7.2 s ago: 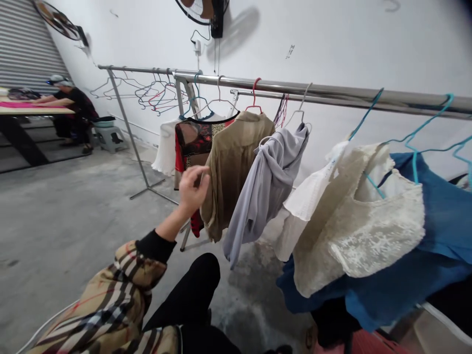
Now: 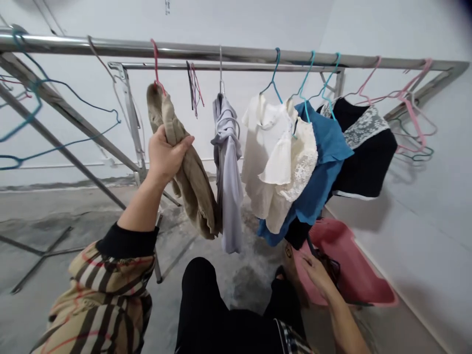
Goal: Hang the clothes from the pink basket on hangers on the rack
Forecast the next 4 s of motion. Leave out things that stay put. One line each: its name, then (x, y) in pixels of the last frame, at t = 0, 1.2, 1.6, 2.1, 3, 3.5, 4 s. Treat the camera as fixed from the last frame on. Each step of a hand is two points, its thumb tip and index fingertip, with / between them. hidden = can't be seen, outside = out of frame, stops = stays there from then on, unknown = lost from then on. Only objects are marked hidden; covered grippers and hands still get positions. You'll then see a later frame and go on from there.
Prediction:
olive khaki shirt: (188, 172) (241, 286) (344, 266) (436, 249) (336, 268) stops
lavender grey top: (229, 172) (229, 172) (229, 172) (227, 177) (223, 186) (215, 178) (211, 182)
left hand: (194, 138)/(180, 134) (275, 271)/(281, 273) (241, 148)/(216, 116) unknown

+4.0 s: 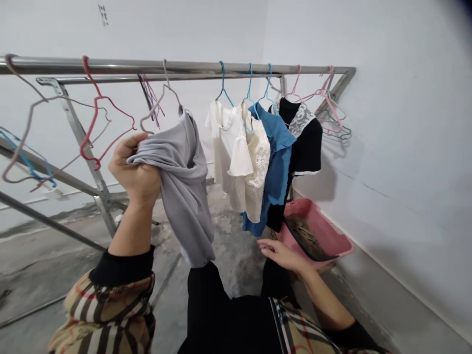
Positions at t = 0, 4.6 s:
lavender grey top: (184, 187) (325, 219)
white short-sleeved blouse: (229, 152) (326, 202)
left hand: (150, 144)/(148, 136) (272, 142)/(256, 126)
right hand: (261, 251)/(255, 243) (351, 195)/(348, 182)

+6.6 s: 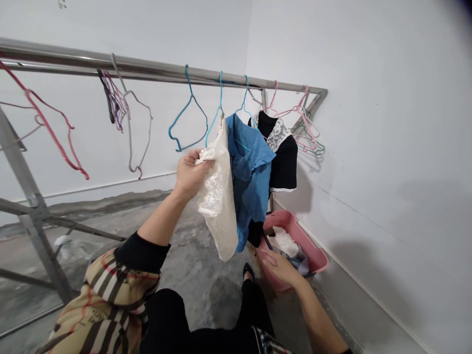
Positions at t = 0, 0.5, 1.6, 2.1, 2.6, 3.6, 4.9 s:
cream lace top: (218, 197) (213, 198) (243, 293) (312, 226) (275, 247) stops
blue ruffled blouse: (249, 182) (249, 182) (249, 182) (249, 182) (249, 182) (230, 197) (226, 207)
left hand: (215, 160)/(211, 159) (208, 162)/(213, 155) (255, 270)/(269, 266) (221, 270)/(221, 255) (223, 237)/(223, 226) (245, 142)/(240, 149) (237, 166)/(239, 161)

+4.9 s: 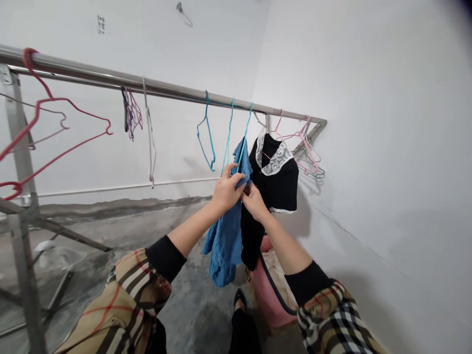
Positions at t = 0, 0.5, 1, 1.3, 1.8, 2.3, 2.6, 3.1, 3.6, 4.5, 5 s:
blue ruffled blouse: (227, 224) (228, 233) (250, 252) (320, 233) (342, 213) (283, 280) stops
black blouse with white lace collar: (273, 182) (273, 182) (273, 182) (273, 182) (273, 182) (273, 182) (271, 182) (283, 180) (286, 176) (290, 186) (279, 182)
left hand: (243, 184)/(245, 179) (245, 172)/(244, 154) (242, 185)/(238, 160) (232, 227)/(228, 205) (219, 244)/(216, 227) (235, 242)/(237, 231) (270, 211)/(268, 194) (285, 158)/(273, 152) (296, 165)/(286, 168) (290, 169)/(287, 163) (292, 163)/(287, 160)
right hand: (235, 189)/(236, 182) (239, 183)/(237, 176) (275, 202)/(271, 202) (352, 175)/(350, 176) (393, 164)/(384, 163) (302, 168)/(301, 176) (289, 167)/(286, 161) (288, 170)/(286, 161) (284, 174)/(282, 168) (314, 155)/(305, 162) (290, 171)/(286, 168)

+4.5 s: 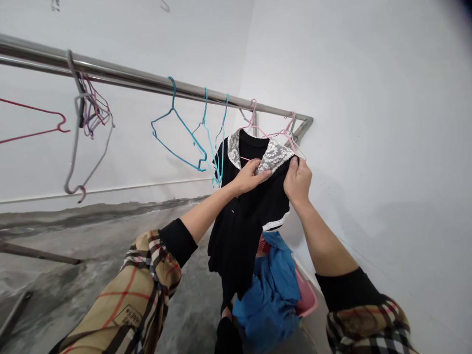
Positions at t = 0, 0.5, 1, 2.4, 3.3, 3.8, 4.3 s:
black blouse with white lace collar: (247, 206) (241, 199) (236, 192) (237, 194) (238, 187) (225, 225) (217, 273)
left hand: (270, 173)/(268, 165) (271, 166)/(267, 162) (278, 182)/(271, 183) (258, 188)/(265, 184) (257, 216)/(260, 203) (221, 280)/(228, 274) (198, 277)/(193, 253)
right hand: (296, 156)/(287, 165) (271, 174)/(267, 171) (262, 177)/(259, 171) (261, 176)/(262, 178) (261, 173)/(259, 175) (236, 186)/(238, 187) (220, 238)/(223, 235)

